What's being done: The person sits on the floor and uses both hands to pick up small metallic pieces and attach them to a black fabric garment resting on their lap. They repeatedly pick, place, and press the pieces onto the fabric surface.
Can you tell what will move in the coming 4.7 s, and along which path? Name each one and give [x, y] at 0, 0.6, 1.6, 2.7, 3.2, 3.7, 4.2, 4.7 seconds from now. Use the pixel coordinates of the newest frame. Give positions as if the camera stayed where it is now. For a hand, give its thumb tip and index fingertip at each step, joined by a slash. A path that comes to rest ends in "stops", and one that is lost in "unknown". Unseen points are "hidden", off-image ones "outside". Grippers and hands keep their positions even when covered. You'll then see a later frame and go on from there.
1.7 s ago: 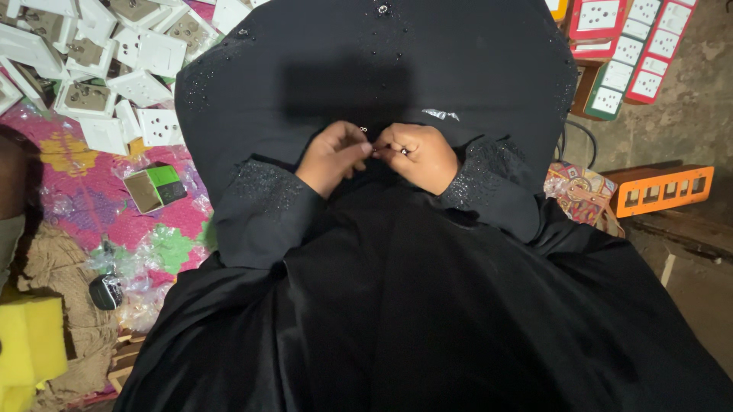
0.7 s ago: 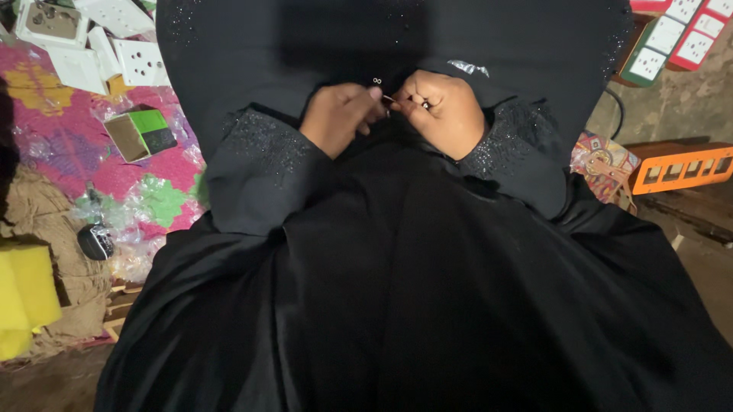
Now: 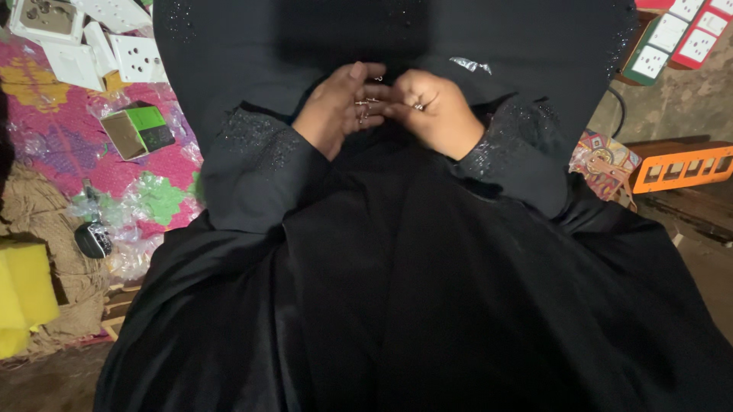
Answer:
bunch of small metal screws: [418, 106] [410, 100] [417, 95] [420, 95] [420, 99] [436, 100] [409, 113] [409, 106]
small metal terminal piece: [369, 103] [386, 93] [388, 86] [385, 90] [383, 94] [356, 111] [370, 105] [381, 102]
left hand: [357, 64]/[381, 70] [382, 90]/[385, 92] [386, 83]/[386, 90] [381, 79]/[381, 99] [379, 89]/[378, 102] [363, 69]/[372, 75] [368, 69]/[380, 67] [377, 86]/[389, 81]
right hand: [394, 106]/[403, 106] [392, 99]/[390, 89] [395, 93]/[397, 86] [397, 93]/[399, 90] [398, 97]/[398, 95] [429, 89]/[425, 90] [386, 107]/[386, 99] [388, 104]/[396, 105]

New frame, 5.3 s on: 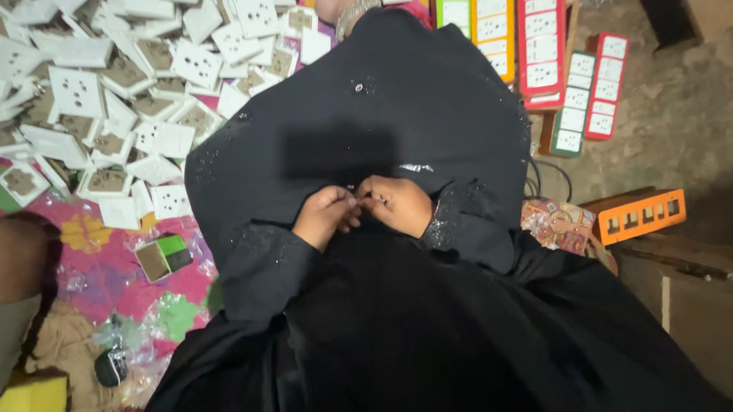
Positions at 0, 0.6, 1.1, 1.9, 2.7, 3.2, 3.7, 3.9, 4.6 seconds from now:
bunch of small metal screws: [384, 201] [382, 198] [383, 196] [384, 194] [387, 196] [389, 199] [398, 195] [402, 195] [382, 211]
small metal terminal piece: [357, 203] [353, 199] [353, 198] [356, 196] [359, 202] [361, 203] [343, 210] [347, 210] [358, 209]
left hand: [350, 199]/[355, 202] [348, 192]/[352, 199] [349, 193]/[354, 198] [351, 189]/[355, 199] [356, 192]/[357, 203] [358, 194]/[358, 207] [337, 183]/[352, 183] [325, 173]/[354, 174] [354, 178]/[369, 177]
right hand: [363, 201]/[359, 193] [366, 201]/[360, 196] [366, 200]/[361, 195] [367, 198]/[364, 193] [371, 199]/[367, 197] [370, 203]/[368, 201] [392, 186]/[386, 188] [388, 178]/[389, 189] [365, 209]/[364, 203]

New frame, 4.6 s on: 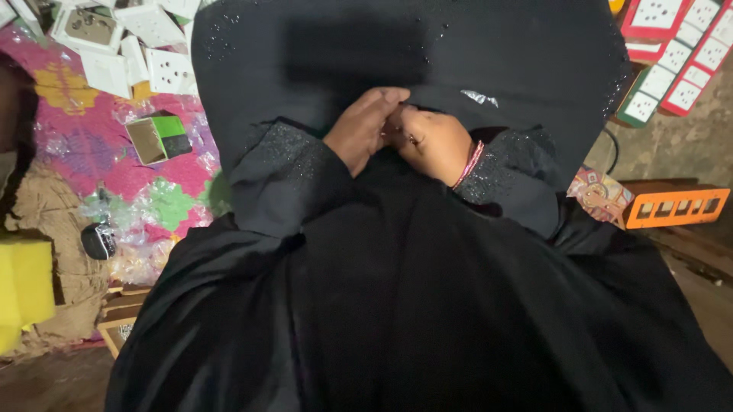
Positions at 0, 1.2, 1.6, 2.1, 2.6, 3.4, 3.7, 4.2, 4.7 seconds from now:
bunch of small metal screws: [413, 141] [425, 126] [415, 126] hidden hidden hidden hidden hidden hidden
small metal terminal piece: [385, 133] [401, 122] [382, 116] [365, 121] [361, 124] [357, 113] [361, 108] [345, 120] [334, 113]
left hand: [390, 95]/[405, 97] [395, 114]/[391, 121] [379, 115]/[377, 125] [353, 114]/[353, 121] [348, 118]/[349, 122] [346, 114]/[353, 118] [346, 111]/[351, 118] [341, 119]/[340, 118] [330, 110]/[328, 117]
right hand: [394, 134]/[396, 127] [402, 122]/[402, 119] [395, 121]/[392, 117] [374, 125]/[371, 120] [372, 128]/[372, 122] [372, 119]/[374, 114] [374, 118]/[375, 115] [366, 124]/[366, 116] [540, 25]/[539, 36]

